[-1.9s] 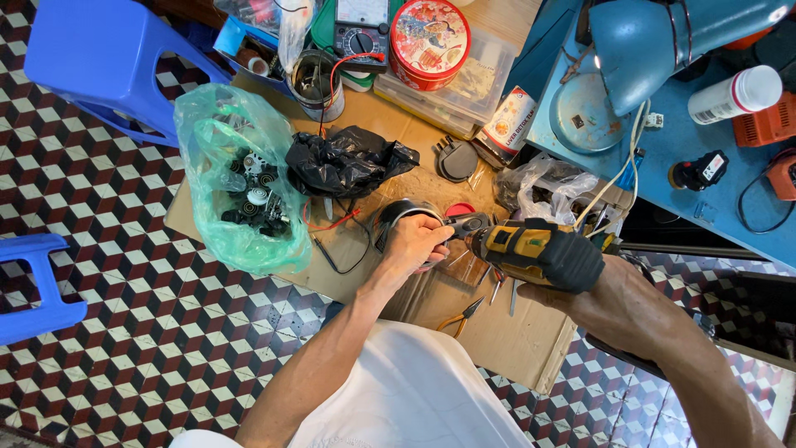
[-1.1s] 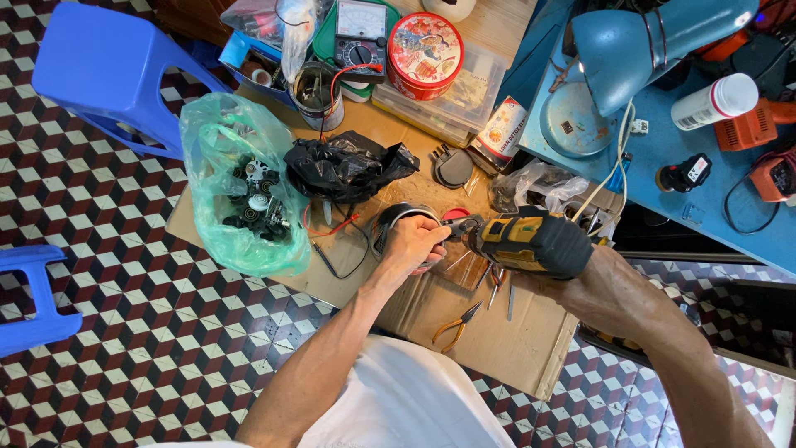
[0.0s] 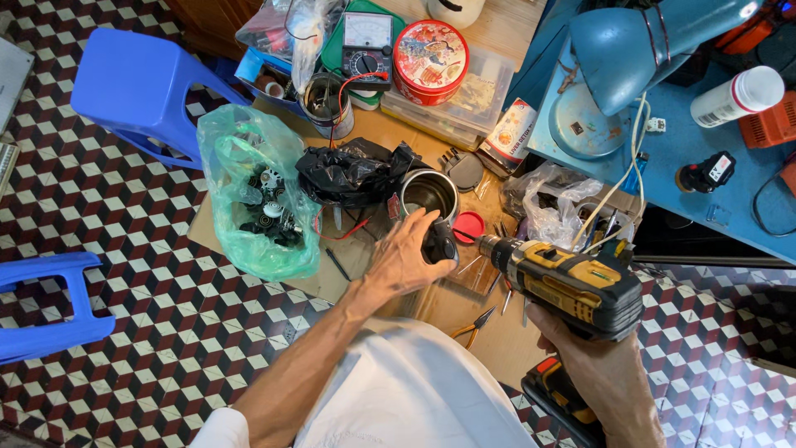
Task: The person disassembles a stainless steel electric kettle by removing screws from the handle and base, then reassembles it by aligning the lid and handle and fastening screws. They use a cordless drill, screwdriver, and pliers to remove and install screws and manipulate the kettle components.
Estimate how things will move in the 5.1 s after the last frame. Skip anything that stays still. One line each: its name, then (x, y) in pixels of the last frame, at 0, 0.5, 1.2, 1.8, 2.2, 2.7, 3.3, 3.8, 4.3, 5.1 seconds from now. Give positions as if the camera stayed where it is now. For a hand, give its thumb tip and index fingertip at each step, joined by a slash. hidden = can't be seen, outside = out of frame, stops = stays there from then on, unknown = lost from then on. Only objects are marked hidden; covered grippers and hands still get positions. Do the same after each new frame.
yellow and black cordless drill: (570, 286) (560, 266) (557, 263) (543, 243) (527, 236) (520, 238) (519, 235) (514, 233) (514, 231) (628, 415)
left hand: (445, 265)/(430, 209) (451, 267)/(436, 208) (452, 268)/(438, 208) (450, 269)/(437, 210) (452, 270)/(438, 211) (452, 270)/(436, 213) (452, 271)/(436, 214) (453, 271)/(437, 213) (453, 271)/(439, 214) (446, 301)/(435, 266)
right hand: (532, 308)/(540, 301) (525, 292)/(535, 287) (525, 291)/(534, 286) (512, 277)/(519, 260) (499, 270)/(508, 246) (498, 276)/(501, 248) (500, 273)/(505, 246) (498, 273)/(503, 245) (493, 271)/(513, 243) (612, 413)/(602, 399)

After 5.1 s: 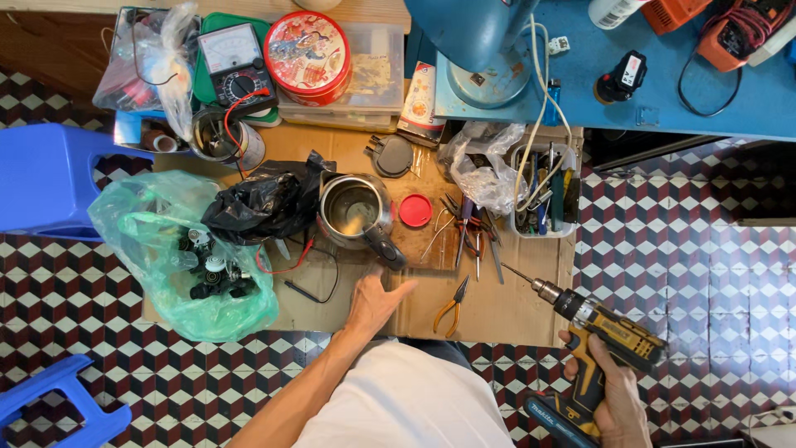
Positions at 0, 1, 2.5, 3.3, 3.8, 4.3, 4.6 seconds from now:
yellow and black cordless drill: (607, 333) (518, 270) (511, 262) stops
stainless steel electric kettle: (354, 213) (331, 231) (340, 232) stops
small metal screw: hidden hidden hidden hidden hidden (408, 217) (383, 208)
left hand: (410, 283)/(389, 254) (314, 228)/(317, 222) (310, 230)/(320, 223) (307, 223)/(320, 216) stops
right hand: (594, 336)/(584, 324) (499, 278)/(504, 286) (423, 219)/(432, 213) (431, 202)/(435, 199) (430, 216)/(434, 212) (412, 209)/(411, 209) (392, 210)/(387, 206)

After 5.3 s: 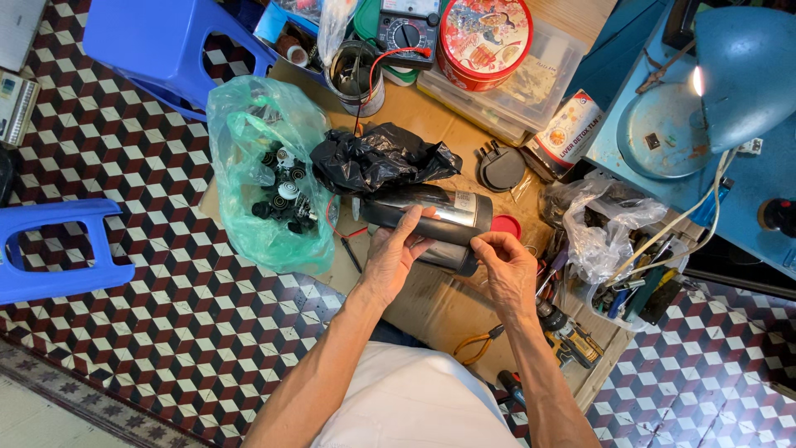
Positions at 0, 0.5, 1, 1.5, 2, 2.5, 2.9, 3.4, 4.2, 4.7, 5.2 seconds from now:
yellow and black cordless drill: (576, 341) (576, 341) (576, 341) (576, 341) (569, 346) (590, 390) outside (500, 426) (490, 412) (490, 397) (479, 394)
stainless steel electric kettle: (428, 225) (427, 226) (432, 230) (430, 227) (431, 239) (439, 241) (440, 242) (441, 242) (437, 244) (438, 246) (437, 250)
left hand: (413, 213)/(424, 210) (412, 214)/(423, 210) (454, 261)/(451, 230) (457, 262)/(464, 234) (457, 270)/(462, 245) (459, 268)/(461, 243) (465, 274)/(469, 243) (474, 278)/(472, 248) (475, 284)/(468, 257) (474, 292)/(469, 263) (470, 298)/(469, 268)
right hand: (477, 243)/(478, 240) (490, 239)/(484, 233) (479, 244)/(478, 235) (475, 246)/(474, 235) (545, 364)/(549, 365) (545, 394)/(552, 395) outside (452, 408)/(473, 397) (444, 400)/(462, 392) (446, 404)/(458, 398) (440, 406)/(460, 403)

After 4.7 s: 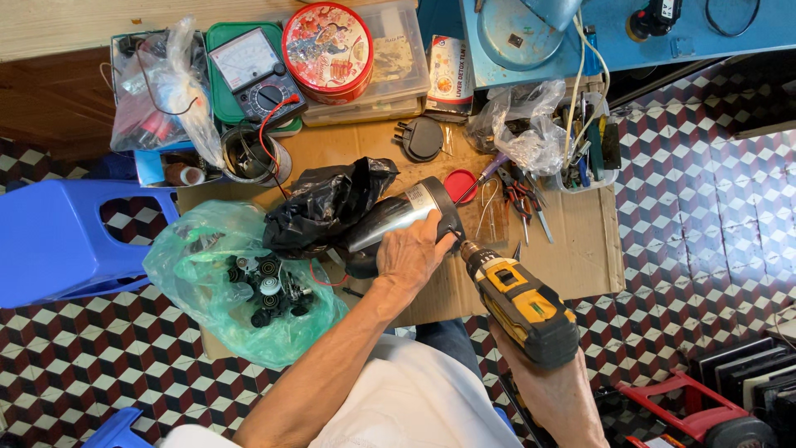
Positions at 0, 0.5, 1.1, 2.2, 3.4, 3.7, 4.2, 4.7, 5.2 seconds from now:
yellow and black cordless drill: (522, 305) (512, 309) (505, 303) (507, 325) (484, 321) (490, 328) (498, 320) (553, 318) (646, 304)
stainless steel electric kettle: (402, 225) (404, 229) (403, 229) (403, 242) (405, 233) (405, 236) (406, 235) (402, 227) (409, 225)
left hand: (455, 238)/(435, 219) (456, 245)/(438, 223) (455, 247)/(438, 231) (426, 260)/(434, 230) (449, 249)/(434, 228) (453, 257)/(438, 238) (458, 259)/(436, 240) (446, 250)/(434, 227) (429, 236)/(420, 210)
right hand: (496, 337)/(503, 326) (493, 342)/(506, 327) (491, 337)/(506, 327) (489, 342)/(500, 315) (495, 354)/(495, 303) (498, 360)/(502, 302) (508, 357)/(511, 299) (524, 347)/(540, 313) (613, 308)/(612, 295)

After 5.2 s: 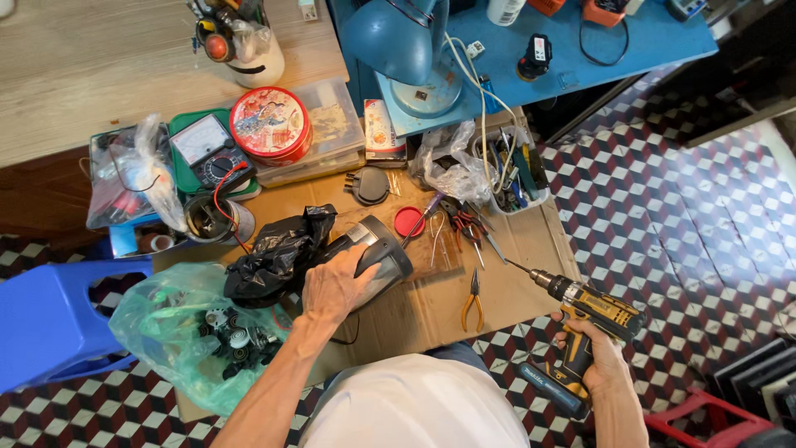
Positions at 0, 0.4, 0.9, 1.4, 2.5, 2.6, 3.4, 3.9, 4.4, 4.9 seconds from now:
yellow and black cordless drill: (595, 311) (547, 251) (522, 241) (538, 247) stops
stainless steel electric kettle: (357, 263) (379, 283) (365, 289) (313, 287) (355, 263) (355, 263) (361, 237) (369, 238) (377, 245) (382, 244)
round dark kettle lid: (371, 185) (371, 185) (371, 185) (371, 185) (353, 174) (356, 176) (345, 217) (366, 229) (377, 230) (386, 232)
left hand: (376, 270)/(365, 247) (346, 242)/(339, 243) (327, 252)/(325, 260) (383, 262)/(383, 264) (338, 284)/(310, 279) (339, 280)/(311, 271) (364, 224)/(336, 195) (353, 239)/(340, 222) (393, 242)/(370, 204) (405, 247)/(382, 201)
right hand: (569, 321)/(569, 309) (531, 261)/(519, 254) (507, 265)/(518, 269) (413, 236)/(397, 216) (365, 197)/(369, 173) (373, 192)/(374, 174) (362, 207)/(351, 200) (394, 277)/(407, 240) (419, 256)/(409, 261) (419, 253)/(411, 262)

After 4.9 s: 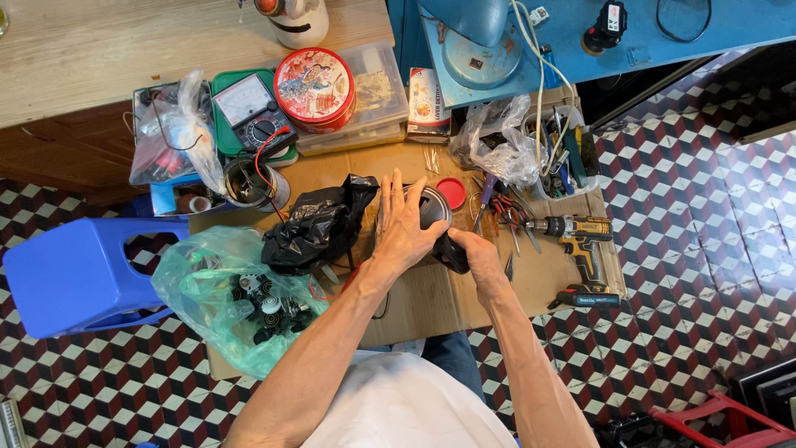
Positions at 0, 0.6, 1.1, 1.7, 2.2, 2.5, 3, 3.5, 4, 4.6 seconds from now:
round dark kettle lid: (427, 209) (428, 214) (430, 223) (418, 229) (409, 208) (423, 216) (425, 215) (473, 244) (424, 213) (425, 214)
left hand: (443, 226)/(422, 177) (446, 231)/(425, 181) (444, 241)/(427, 193) (434, 244)/(412, 194) (370, 198)/(372, 178) (391, 209)/(389, 184) (431, 247)/(422, 214) (473, 292)/(484, 267) (402, 223)/(402, 188) (435, 241)/(418, 187)
right hand: (456, 233)/(446, 242) (442, 252)/(452, 251) (442, 262)/(448, 274) (437, 260)/(443, 262) (385, 198)/(412, 165) (477, 213)/(479, 192) (460, 273)/(475, 245) (468, 273)/(469, 255) (458, 269)/(470, 242) (453, 270)/(466, 245)

